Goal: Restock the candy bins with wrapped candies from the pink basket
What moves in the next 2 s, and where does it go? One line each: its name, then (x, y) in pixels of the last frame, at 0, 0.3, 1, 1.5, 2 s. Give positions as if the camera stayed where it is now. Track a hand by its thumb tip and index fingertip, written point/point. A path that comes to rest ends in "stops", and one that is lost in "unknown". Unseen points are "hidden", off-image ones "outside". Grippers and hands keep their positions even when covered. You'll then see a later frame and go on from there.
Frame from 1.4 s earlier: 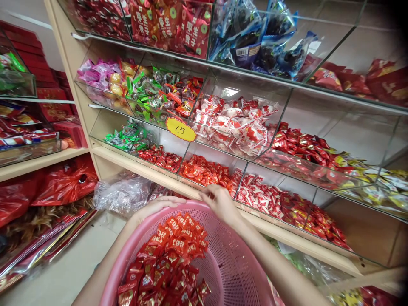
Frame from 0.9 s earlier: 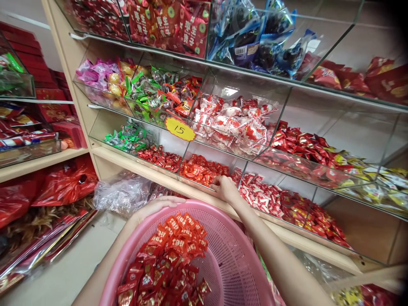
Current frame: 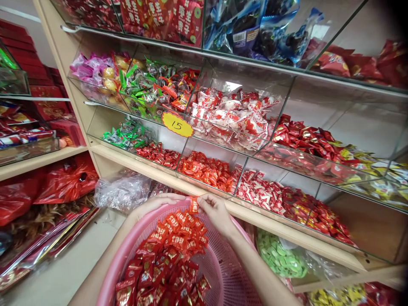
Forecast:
orange-red wrapped candy: (194, 205) (199, 217) (192, 223) (191, 221) hidden
right hand: (198, 198)/(198, 205) (198, 210)/(202, 215) (189, 218)/(197, 221) (194, 215)/(202, 215) (203, 179)/(203, 179)

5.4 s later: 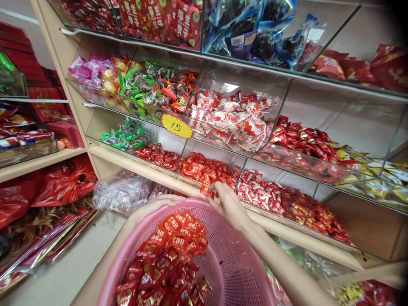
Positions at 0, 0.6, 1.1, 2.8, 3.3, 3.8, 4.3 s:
orange-red wrapped candy: (207, 191) (202, 217) (200, 219) hidden hidden hidden hidden
orange-red wrapped candy: hidden hidden hidden (214, 165) (194, 210) (191, 213) (187, 216)
right hand: (210, 196)/(210, 195) (205, 223)/(201, 219) (201, 223)/(199, 218) (213, 168)/(213, 161) (193, 214)/(191, 205) (193, 217)/(190, 212) (188, 219)/(186, 213)

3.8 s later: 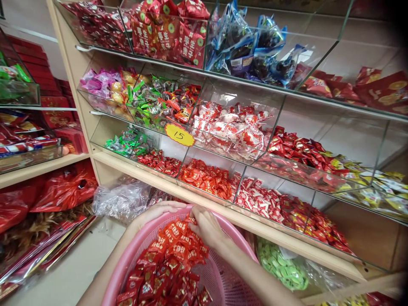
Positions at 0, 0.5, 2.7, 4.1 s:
pink plastic basket: hidden (186, 270) (190, 256) (191, 256)
right hand: (194, 224)/(191, 220) (189, 226)/(187, 220) (209, 173)/(206, 171) (208, 173)/(212, 175)

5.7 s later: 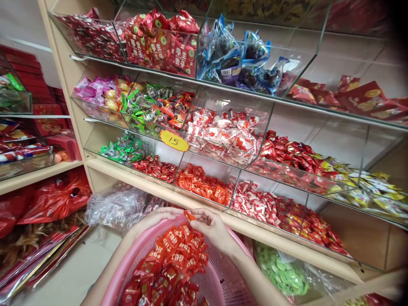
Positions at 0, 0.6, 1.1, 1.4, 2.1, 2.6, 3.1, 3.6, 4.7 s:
orange-red wrapped candy: (189, 216) (197, 226) (194, 230) (193, 230) hidden hidden hidden hidden hidden
orange-red wrapped candy: hidden hidden hidden hidden hidden (220, 188) (196, 223) (173, 228) hidden
right hand: (192, 223)/(191, 213) (197, 228)/(198, 222) (190, 233)/(195, 227) (186, 235)/(194, 225) (225, 193)/(216, 193) (225, 191)/(222, 193) (195, 226)/(196, 222) (170, 231)/(175, 223) (210, 192)/(209, 187)

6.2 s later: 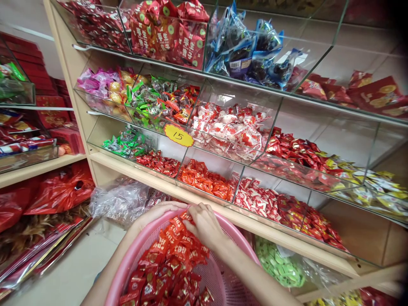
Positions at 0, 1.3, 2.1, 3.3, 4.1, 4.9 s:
pink plastic basket: (190, 269) (190, 269) (190, 271) (190, 277) stops
orange-red wrapped candy: hidden hidden (212, 187) (206, 269) (204, 269) (201, 270)
right hand: (186, 221)/(189, 218) (205, 186)/(209, 188) (209, 186)/(208, 188) (205, 260)/(209, 266) (215, 275)/(213, 271) (203, 278)/(210, 266)

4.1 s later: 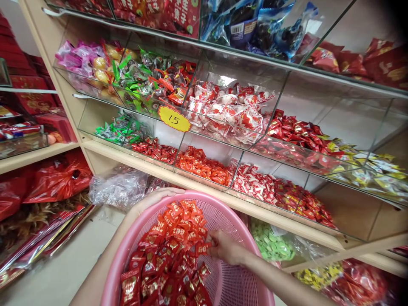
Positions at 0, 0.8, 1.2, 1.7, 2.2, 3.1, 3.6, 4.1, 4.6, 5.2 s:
orange-red wrapped candy: hidden hidden hidden hidden (223, 172) (203, 239) (203, 247) hidden hidden hidden
right hand: (212, 253)/(210, 249) (201, 256)/(207, 245) (202, 255)/(206, 238) (222, 176)/(220, 177) (224, 171)/(223, 174) (208, 235)/(212, 240) (204, 246)/(208, 251) (207, 213)/(209, 218) (218, 172)/(217, 173) (219, 172)/(218, 176)

